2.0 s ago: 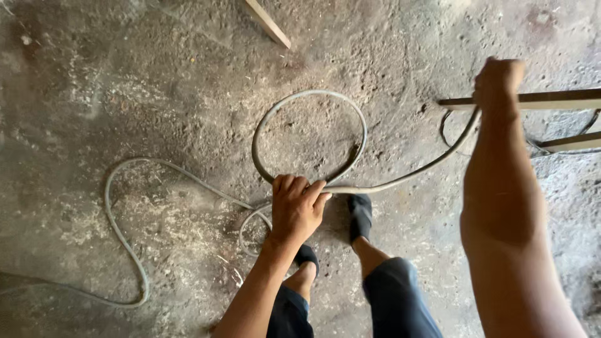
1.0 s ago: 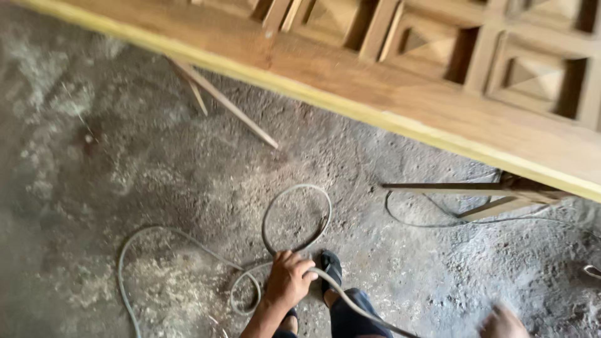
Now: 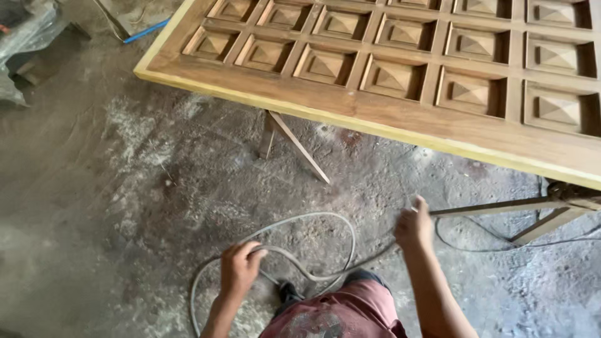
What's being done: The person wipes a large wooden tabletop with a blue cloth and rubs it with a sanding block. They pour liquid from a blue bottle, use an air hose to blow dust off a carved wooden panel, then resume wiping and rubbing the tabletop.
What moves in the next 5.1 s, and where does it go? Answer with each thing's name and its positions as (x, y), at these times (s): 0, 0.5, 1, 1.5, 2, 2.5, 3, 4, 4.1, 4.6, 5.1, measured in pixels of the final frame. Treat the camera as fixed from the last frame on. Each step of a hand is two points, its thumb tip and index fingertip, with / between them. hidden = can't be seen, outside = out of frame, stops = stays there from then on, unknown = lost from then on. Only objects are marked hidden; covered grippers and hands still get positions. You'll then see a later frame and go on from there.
grey air hose with metal nozzle: (305, 272) (247, 247) (297, 296) (291, 224) (229, 239) (175, 225) (106, 284) (165, 321) (154, 322) (104, 261) (106, 122)
left hand: (265, 250)/(260, 248) (205, 232)/(198, 231) (293, 261)/(289, 258) (270, 220)/(270, 216) (220, 214)/(218, 213) (164, 201)/(167, 197) (114, 253)/(118, 250) (150, 306)/(155, 302) (142, 292)/(148, 288) (87, 234)/(92, 232) (59, 85)/(61, 85)
right hand: (422, 200)/(414, 208) (356, 193)/(348, 213) (335, 316)/(342, 332) (363, 196)/(363, 199) (277, 251)/(277, 254) (211, 266)/(209, 283) outside outside outside (157, 304)/(154, 314) (155, 166)/(154, 172)

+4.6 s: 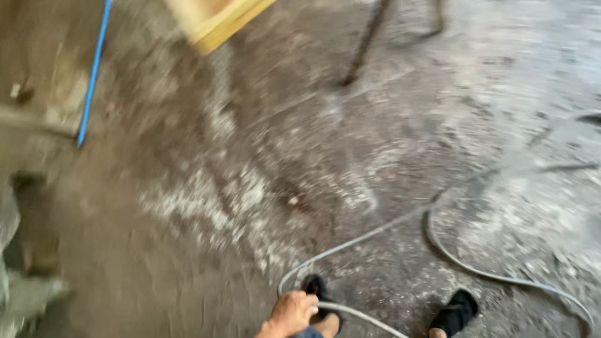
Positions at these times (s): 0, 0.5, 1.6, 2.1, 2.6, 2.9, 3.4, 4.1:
grey air hose with metal nozzle: (357, 314) (179, 200) (115, 130) (83, 16) (101, 16) (121, 23) outside (119, 61)
left hand: (313, 308)/(312, 302) (92, 210)/(93, 209) (80, 132)/(80, 133) outside outside outside outside (100, 24)/(106, 23)
right hand: (453, 293)/(457, 305) (266, 194)/(271, 201) (126, 90)/(133, 90) outside (145, 3)/(153, 7) (181, 19)/(190, 13) unknown

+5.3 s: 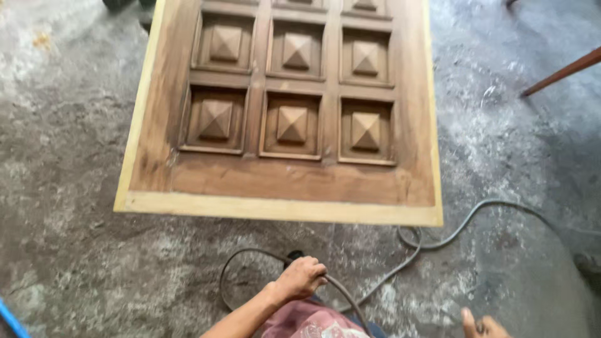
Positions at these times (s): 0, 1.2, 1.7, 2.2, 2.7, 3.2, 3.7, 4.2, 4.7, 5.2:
grey air hose with metal nozzle: (347, 296) (386, 238) (373, 227) (388, 231) (382, 260) (413, 222) (446, 67) outside outside outside
left hand: (326, 283)/(320, 278) (349, 247)/(344, 242) (330, 233)/(324, 228) (340, 238)/(334, 234) (318, 289)/(310, 283) (366, 290)/(351, 285) (460, 34)/(450, 24) outside outside outside
right hand: (465, 309)/(470, 306) (454, 203)/(461, 207) (431, 188)/(439, 197) (445, 184)/(456, 192) (377, 156)/(380, 161) (348, 84)/(353, 90) (383, 13)/(384, 18) outside outside outside

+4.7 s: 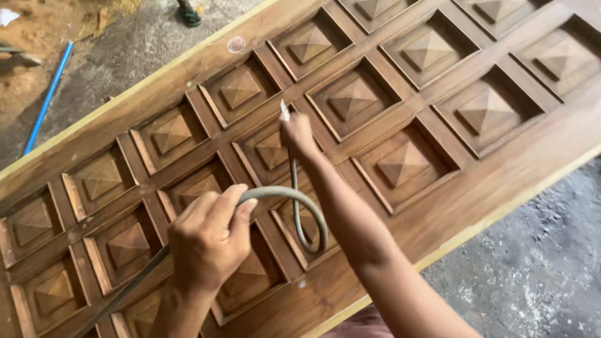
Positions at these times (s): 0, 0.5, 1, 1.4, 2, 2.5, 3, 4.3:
grey air hose with metal nozzle: (315, 211) (391, 182) (400, 245) outside (461, 307) (440, 324) outside outside
left hand: (250, 199)/(242, 187) (383, 143)/(379, 129) (394, 179)/(393, 169) outside (521, 321)/(512, 304) outside outside outside
right hand: (281, 102)/(284, 116) (563, 58)/(558, 67) outside outside outside (533, 202)/(532, 197) (382, 304)/(384, 304) outside

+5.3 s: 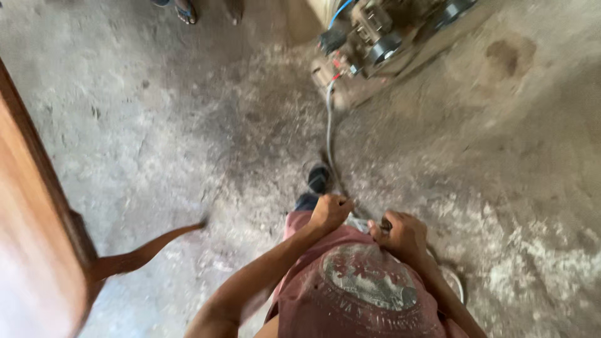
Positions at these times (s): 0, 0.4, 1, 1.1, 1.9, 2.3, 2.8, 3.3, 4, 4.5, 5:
grey air hose with metal nozzle: (355, 222) (336, 217) (362, 181) (367, 177) outside stops
left hand: (353, 202)/(343, 212) (325, 189)/(328, 187) (342, 106)/(332, 94) (344, 112)/(336, 100) (296, 163)/(287, 158) (249, 184)/(241, 178) (106, 136)/(106, 134) outside outside outside outside
right hand: (371, 224)/(388, 228) (349, 223)/(366, 225) (390, 178)/(401, 188) (394, 175)/(405, 187) (329, 149)/(334, 151) (273, 128)/(281, 127) (191, 76)/(194, 75) outside outside outside outside

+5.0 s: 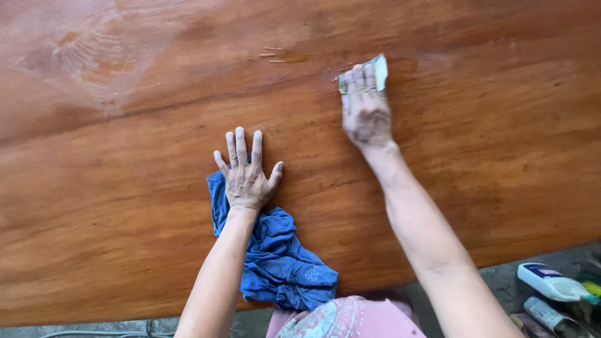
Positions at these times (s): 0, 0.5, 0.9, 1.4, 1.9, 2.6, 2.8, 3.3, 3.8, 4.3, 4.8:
small grey sanding block: (366, 75) (377, 72) (331, 84) (319, 89) (389, 77) (383, 68) (344, 70) (244, 31) (229, 48) (216, 63) (239, 78)
right hand: (361, 91)/(369, 67) (384, 81)/(385, 67) (322, 114)/(324, 91) (388, 83)/(400, 65) (351, 93)/(361, 72) (352, 80)/(368, 57) (322, 101)/(327, 74) (268, 103)/(270, 94) unknown

